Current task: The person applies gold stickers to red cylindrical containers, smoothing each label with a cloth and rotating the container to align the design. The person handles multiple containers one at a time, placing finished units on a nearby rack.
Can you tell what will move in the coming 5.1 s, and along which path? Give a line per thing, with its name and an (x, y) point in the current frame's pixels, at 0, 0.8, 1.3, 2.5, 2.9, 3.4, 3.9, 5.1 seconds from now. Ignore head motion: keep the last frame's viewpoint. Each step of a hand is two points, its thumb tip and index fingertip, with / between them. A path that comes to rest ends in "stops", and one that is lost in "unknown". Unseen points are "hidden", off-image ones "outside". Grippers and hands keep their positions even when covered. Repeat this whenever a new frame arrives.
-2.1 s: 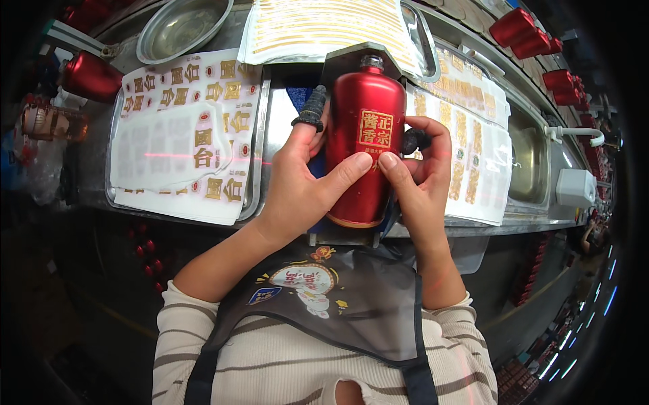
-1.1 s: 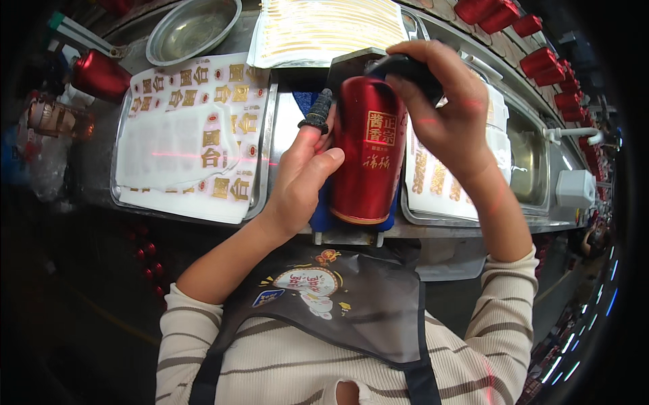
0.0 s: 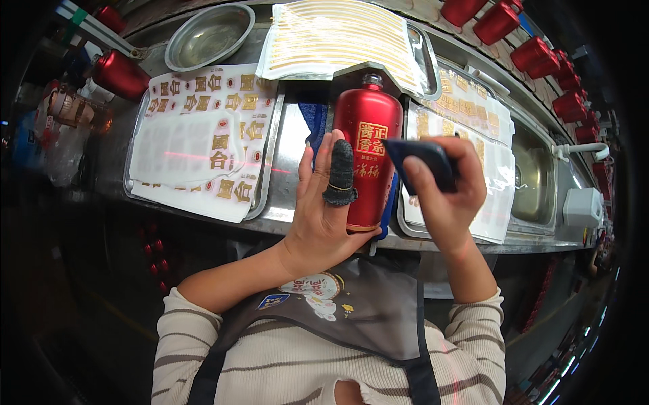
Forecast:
red bottle: (366, 152) (371, 134) (374, 159) (368, 157) (359, 166) (361, 164) (360, 157) (363, 154)
blue squeegee: (419, 164) (423, 198) (429, 200) (403, 219) (401, 221) (394, 210) (396, 210) (402, 184)
gold two-character sticker: (220, 150) (220, 150) hidden (253, 152) (366, 161) (368, 150) (365, 149) (371, 148)
left hand: (375, 234)/(344, 141) (371, 225)/(381, 163) (261, 152)/(248, 133) (244, 164)/(250, 113) (381, 119)/(370, 104) (381, 105)/(370, 96) (365, 84)/(353, 73) (370, 169)/(346, 148)
right hand: (407, 160)/(423, 141) (409, 171)/(415, 152) (418, 181)/(424, 147) (385, 192)/(407, 143) (391, 178)/(404, 140) (374, 173)/(401, 129) (380, 173)/(399, 128) (371, 162)/(380, 108)

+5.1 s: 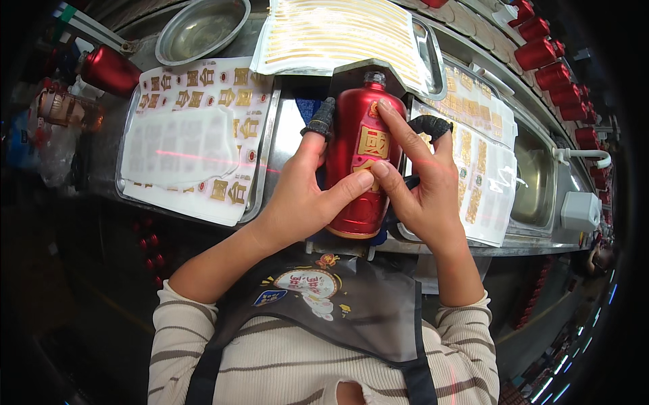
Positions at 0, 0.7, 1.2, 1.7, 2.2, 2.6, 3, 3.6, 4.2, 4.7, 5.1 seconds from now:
blue squeegee: (404, 190) (404, 188) (402, 189) (394, 193) (392, 179) (395, 176) (404, 168) (400, 216) (398, 215) (394, 218) (390, 223)
left hand: (370, 173)/(344, 149) (370, 171)/(350, 130) (370, 175)/(348, 128) (363, 137)/(344, 103) (369, 108)/(351, 90) (372, 104)/(358, 94) (376, 93)/(360, 89) (377, 127)/(341, 110) (358, 168)/(334, 141) (357, 168)/(337, 128) (359, 178)/(337, 133)
right hand: (371, 166)/(383, 109) (371, 164)/(377, 109) (371, 166)/(381, 107) (382, 143)/(403, 106) (380, 120)/(393, 103) (383, 115)/(393, 103) (390, 109)/(394, 100) (389, 165)/(405, 123) (392, 164)/(407, 120) (388, 162)/(401, 121) (382, 167)/(401, 122)

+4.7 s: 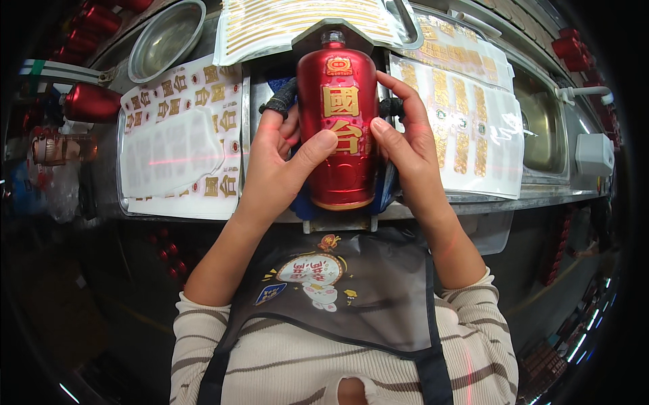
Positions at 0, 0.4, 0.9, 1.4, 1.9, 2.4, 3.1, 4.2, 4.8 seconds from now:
blue squeegee: (390, 182) (387, 190) (393, 193) (408, 181) (380, 48) (367, 92) (399, 146) (378, 179) (400, 174)
gold two-character sticker: (342, 112) (346, 113) (348, 113) (349, 113) (354, 117) (356, 126) (343, 112) (346, 116) (346, 116)
left hand: (334, 135)/(311, 100) (339, 145)/(312, 105) (336, 141)/(314, 106) (337, 145)/(311, 109) (345, 159)/(315, 120) (345, 158)/(317, 123) (332, 150)/(323, 108) (318, 125)/(319, 103) (339, 118)/(331, 104)
right hand: (369, 122)/(378, 78) (364, 129)/(379, 79) (364, 138)/(383, 80) (396, 118)/(390, 93) (375, 57)/(379, 31) (369, 76)/(371, 43) (403, 135)/(420, 126) (353, 147)/(381, 138) (394, 117)/(396, 127)

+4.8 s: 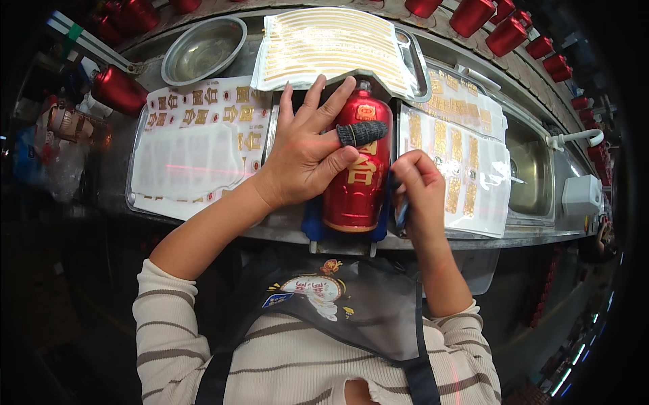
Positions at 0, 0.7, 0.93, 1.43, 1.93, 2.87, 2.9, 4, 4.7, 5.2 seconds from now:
blue squeegee: (401, 208) (375, 184) (403, 171) (433, 183) (513, 218) (464, 249) (451, 281) (413, 237) (413, 237) (419, 231)
gold dragon strip sticker: hidden hidden hidden (477, 176) (499, 179) (391, 253) (380, 249) (357, 203) stops
left hand: (358, 154)/(350, 142) (332, 161)/(327, 134) (357, 150)/(347, 134) (336, 146)/(331, 131) (279, 147)/(286, 147) (366, 248)/(358, 230) (345, 242)/(344, 222) (319, 182)/(311, 175) (324, 183)/(313, 176) (318, 177)/(311, 165)
right hand: (401, 159)/(401, 167) (373, 221)/(362, 212) (400, 166)/(411, 156) (428, 179)/(431, 173) (506, 181)/(506, 183) (436, 257)/(449, 244) (418, 254)/(430, 244) (385, 197)/(390, 198) (384, 197)/(390, 198) (394, 185)/(399, 182)

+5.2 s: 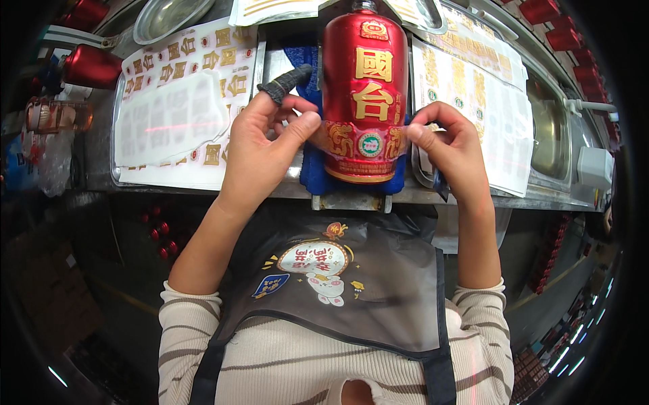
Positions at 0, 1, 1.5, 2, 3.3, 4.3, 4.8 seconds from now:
blue squeegee: (440, 182) (423, 190) hidden hidden (457, 146) (410, 164) (426, 201)
left hand: (316, 117)/(307, 105) (353, 139)/(326, 80) (369, 143)/(339, 89) (350, 163)/(324, 86) (359, 146)/(333, 92) (361, 197)/(349, 163) (360, 185)/(333, 102)
right hand: (410, 126)/(415, 124) (391, 137)/(404, 110) (390, 139)/(403, 110) (385, 163)/(404, 114) (463, 134)/(462, 112) (395, 186)/(385, 171) (422, 194)/(417, 137)

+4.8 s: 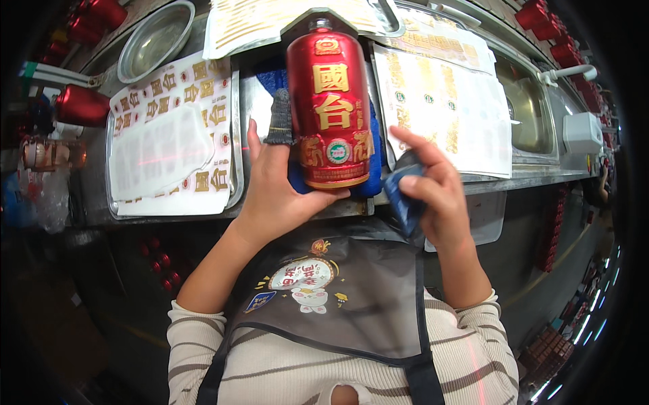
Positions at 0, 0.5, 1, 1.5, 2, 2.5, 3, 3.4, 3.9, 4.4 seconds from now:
blue squeegee: (405, 197) (382, 217) (382, 219) (389, 226) (399, 205) (383, 196) (387, 194) (395, 193) (387, 198) (369, 225)
gold two-character sticker: (332, 89) (326, 89) (326, 89) (325, 89) (323, 88) (299, 84) (300, 86) (303, 87) stops
gold dragon strip sticker: (338, 152) (331, 153) (331, 152) (330, 153) (327, 153) (300, 150) (308, 149) stops
left hand: (341, 192)/(305, 119) (344, 182)/(308, 124) (340, 182)/(307, 123) (337, 185)/(303, 124) (335, 189)/(302, 133) (324, 193)/(290, 126) (322, 196)/(292, 134) (327, 196)/(290, 121) (329, 197)/(292, 121) (332, 198)/(295, 123)
right hand: (399, 191)/(388, 139) (381, 211)/(359, 140) (386, 212)/(356, 138) (392, 223)/(359, 151) (392, 171)/(375, 153) (360, 157)/(357, 157) (368, 151)/(365, 154) (381, 151)/(378, 156) (373, 153)/(370, 156) (366, 202)/(364, 138)

